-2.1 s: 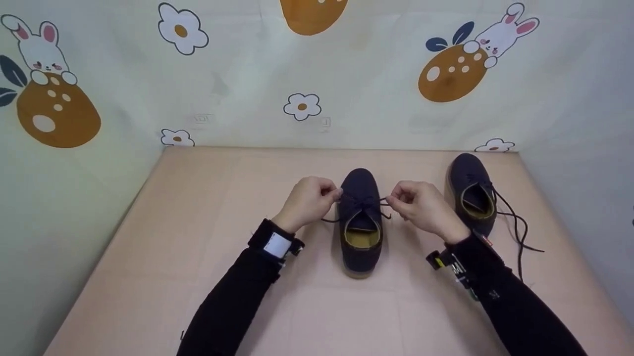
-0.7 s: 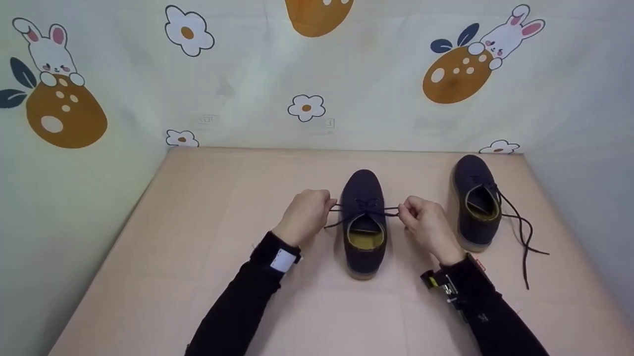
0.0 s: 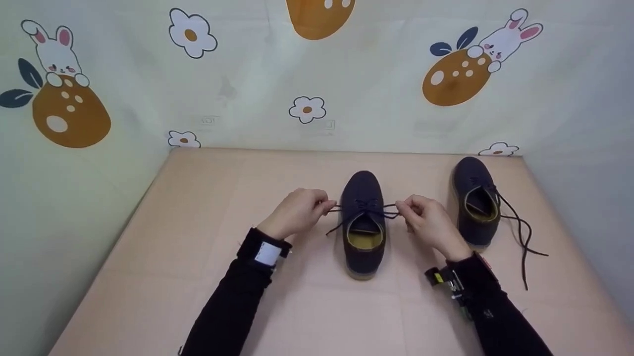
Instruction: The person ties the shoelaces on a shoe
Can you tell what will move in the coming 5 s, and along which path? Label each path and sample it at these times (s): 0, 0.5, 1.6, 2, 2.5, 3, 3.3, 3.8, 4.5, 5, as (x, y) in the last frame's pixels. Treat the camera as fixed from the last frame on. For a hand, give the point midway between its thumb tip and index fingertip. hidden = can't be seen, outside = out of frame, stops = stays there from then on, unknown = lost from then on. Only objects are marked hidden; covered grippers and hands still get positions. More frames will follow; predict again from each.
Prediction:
left hand: (326, 211) (324, 217) (325, 212) (323, 214) (319, 216) (317, 215) (317, 212) (317, 215) (323, 220) (342, 241)
right hand: (396, 214) (402, 222) (392, 229) (395, 228) (405, 224) (403, 226) (405, 221) (401, 227) (404, 221) (384, 235)

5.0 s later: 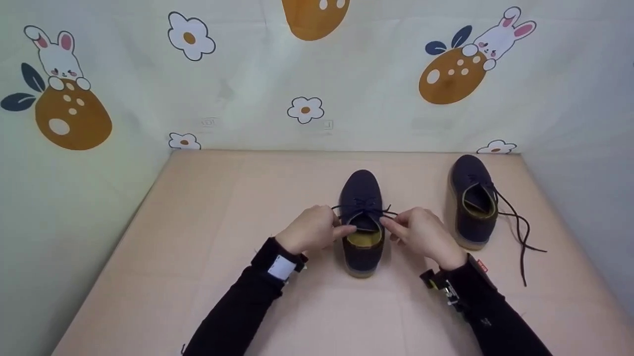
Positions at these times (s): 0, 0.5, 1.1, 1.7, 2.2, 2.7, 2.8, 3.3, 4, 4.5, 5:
navy lace-up shoe: (362, 222) (361, 221) (318, 187) (297, 189) stops
navy lace-up shoe: (474, 201) (474, 201) (474, 201) (474, 201) (474, 201) (474, 201) (474, 201) (474, 201) (473, 200) (418, 203) (374, 226)
left hand: (341, 239) (339, 231) (298, 196) (276, 195) (277, 195) (283, 189) (295, 189) (368, 205) (369, 213) (380, 206) (359, 213)
right hand: (383, 232) (370, 230) (325, 193) (303, 196) (305, 193) (401, 165) (435, 165) (486, 202) (488, 207) (436, 207) (388, 230)

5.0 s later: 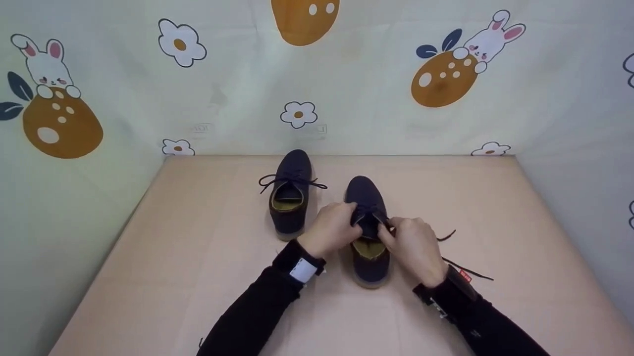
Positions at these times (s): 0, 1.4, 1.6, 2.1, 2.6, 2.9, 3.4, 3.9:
left hand: (353, 218) (355, 208) (346, 194) (330, 184) (318, 172) (310, 167) (317, 157) (387, 155)
right hand: (383, 234) (391, 227) (399, 223) (415, 220) (422, 220) (425, 222) (432, 222) (431, 221)

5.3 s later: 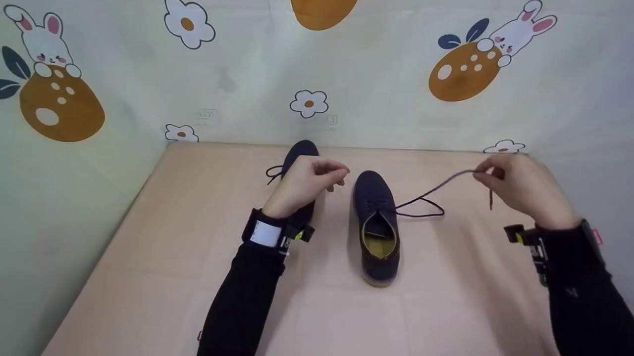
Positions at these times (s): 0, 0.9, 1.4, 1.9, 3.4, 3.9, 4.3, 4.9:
left hand: (344, 176) (372, 199) (364, 205) (353, 205) (369, 208) stops
right hand: (467, 180) (389, 211) (413, 204) (477, 186) (381, 204) (382, 205) (380, 209) (385, 215)

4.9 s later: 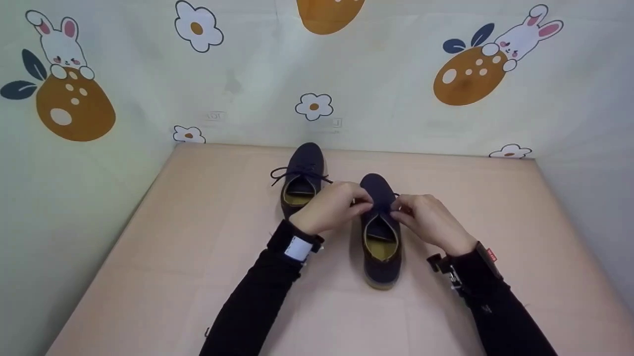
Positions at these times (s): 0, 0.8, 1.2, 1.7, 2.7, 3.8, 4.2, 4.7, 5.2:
left hand: (367, 209) (361, 206) (365, 211) (357, 208) (348, 214) (359, 193) (363, 165) (371, 159) (369, 209)
right hand: (388, 218) (453, 215) (394, 220) (392, 220) (434, 210) (443, 216) (442, 218) (441, 218) (437, 219)

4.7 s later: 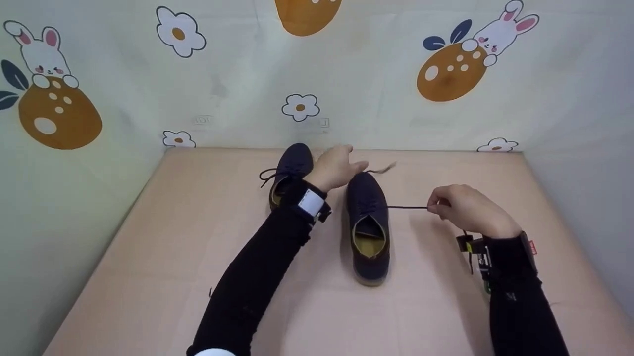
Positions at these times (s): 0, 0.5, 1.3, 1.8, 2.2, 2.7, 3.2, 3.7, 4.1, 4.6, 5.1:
left hand: (357, 157) (356, 207) (345, 203) (355, 196) (352, 199) (353, 202) (348, 195) (346, 195) (342, 204) (340, 221) (337, 233)
right hand: (427, 214) (424, 215) (430, 219) (427, 206) (423, 189) (345, 155) (357, 200) (351, 217) (360, 208) (365, 205) (364, 201)

